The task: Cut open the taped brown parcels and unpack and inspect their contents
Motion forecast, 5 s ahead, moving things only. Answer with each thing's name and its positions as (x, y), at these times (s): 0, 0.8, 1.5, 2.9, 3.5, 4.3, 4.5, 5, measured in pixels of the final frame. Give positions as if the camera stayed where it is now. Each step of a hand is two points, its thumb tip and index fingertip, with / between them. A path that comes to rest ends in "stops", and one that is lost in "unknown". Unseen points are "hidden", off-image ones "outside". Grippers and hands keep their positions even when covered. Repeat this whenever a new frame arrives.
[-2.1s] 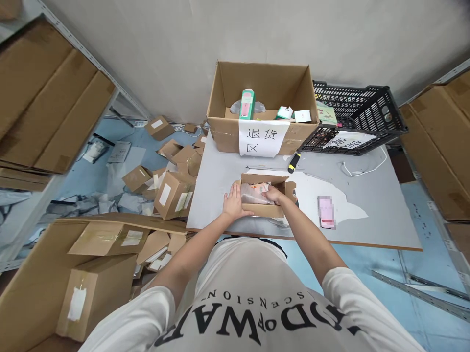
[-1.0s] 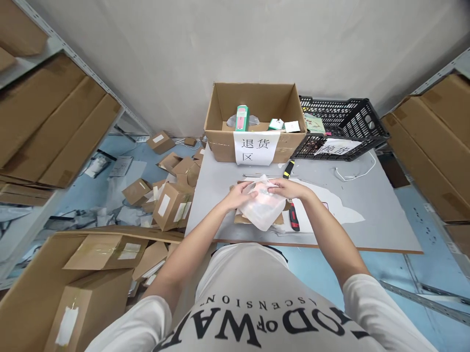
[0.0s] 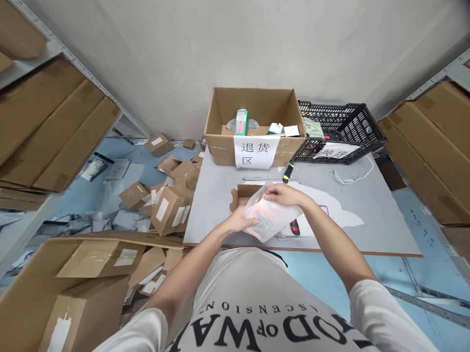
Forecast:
translucent plastic wrapping bag: (269, 212) (264, 212) (241, 200) (209, 203) stops
small pink picture book: (266, 215) (267, 206) (289, 182) (276, 197) (259, 195) (265, 197) (272, 193) (262, 192)
left hand: (261, 223)/(261, 217) (252, 219)/(255, 214) (222, 205)/(221, 201) (267, 213)/(262, 197) (259, 210)/(262, 203) (257, 206)/(257, 197) (257, 205)/(254, 193) (264, 207)/(266, 200)
right hand: (265, 197)/(266, 201) (273, 210)/(271, 206) (306, 181)/(302, 178) (285, 206)/(281, 196) (261, 228)/(258, 209) (277, 210)/(275, 199) (281, 207)/(280, 197) (262, 221)/(259, 205)

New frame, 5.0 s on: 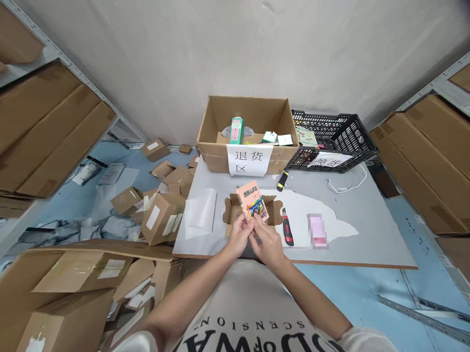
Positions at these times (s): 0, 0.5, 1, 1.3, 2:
small pink picture book: (253, 203) (254, 207) (262, 203) (308, 158) (305, 137)
left hand: (254, 220)/(257, 212) (243, 212)/(250, 208) (228, 200)/(249, 200) (234, 205)/(234, 199) (228, 215)/(220, 205)
right hand: (252, 234)/(249, 218) (267, 220)/(263, 210) (276, 215)/(273, 203) (317, 168)/(317, 162) (310, 141)/(310, 135)

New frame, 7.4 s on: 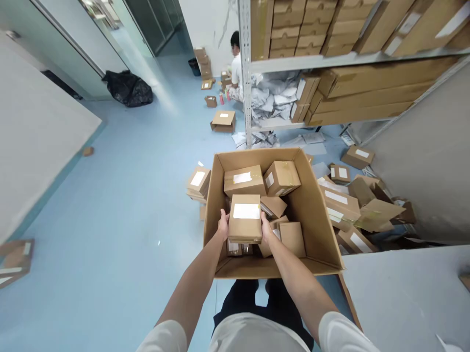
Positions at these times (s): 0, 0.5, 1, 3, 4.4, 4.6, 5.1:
taped brown parcel with white label: (245, 218) (270, 208) (349, 244) outside outside outside outside
left hand: (222, 210)/(236, 213) (239, 204)/(254, 203) (317, 225)/(327, 226) outside outside outside outside

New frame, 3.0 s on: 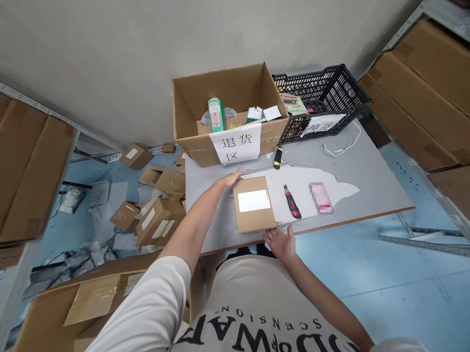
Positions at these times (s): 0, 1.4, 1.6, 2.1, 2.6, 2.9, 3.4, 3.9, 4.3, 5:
left hand: (239, 168)/(245, 178) (232, 226)/(229, 213) (231, 222)/(231, 213) (227, 204)/(228, 210) (228, 212)/(226, 202) (226, 214)/(224, 204) (233, 222)/(233, 212) (224, 209)/(228, 212) (232, 210)/(230, 204) (230, 227)/(227, 214)
right hand: (291, 225)/(272, 223) (271, 222)/(272, 206) (272, 216)/(269, 210) (273, 196)/(280, 205) (279, 195)/(273, 198) (279, 210)/(278, 197) (273, 214)/(271, 207) (272, 202)/(274, 207) (269, 195)/(274, 205) (276, 219)/(275, 203)

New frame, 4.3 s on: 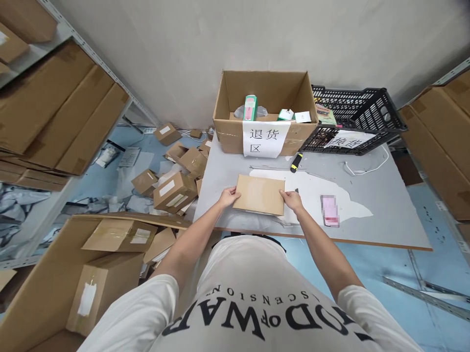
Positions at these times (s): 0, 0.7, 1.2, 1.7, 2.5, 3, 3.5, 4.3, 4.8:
red and black utility knife: (297, 193) (297, 193) (297, 193) (297, 193) (297, 193) (306, 201) (306, 200) stops
left hand: (243, 193)/(242, 189) (237, 209)/(237, 198) (239, 206)/(240, 202) (239, 188)/(238, 194) (242, 196)/(239, 187) (241, 197)/(240, 186) (257, 210)/(250, 187) (262, 210)/(255, 183) unknown
right hand: (280, 190)/(282, 201) (280, 215)/(283, 201) (278, 211)/(278, 205) (283, 190)/(286, 200) (285, 189)/(284, 194) (296, 211)/(301, 205) unknown

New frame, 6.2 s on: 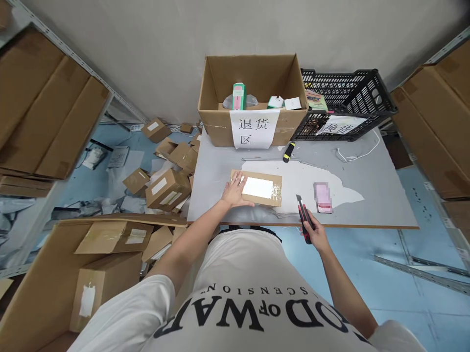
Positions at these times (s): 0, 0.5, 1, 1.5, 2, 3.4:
red and black utility knife: (304, 219) (290, 190) (285, 186) (284, 185) (280, 170) (243, 176)
left hand: (254, 203)/(247, 176) (221, 173)/(235, 179) (222, 176)/(235, 179) (222, 176)/(235, 179) (219, 182)/(232, 183) (235, 185)/(233, 178)
right hand: (303, 222)/(306, 209) (289, 190)/(290, 188) (283, 186)/(285, 185) (283, 184)/(285, 183) (278, 170)/(280, 168) (252, 177)/(244, 177)

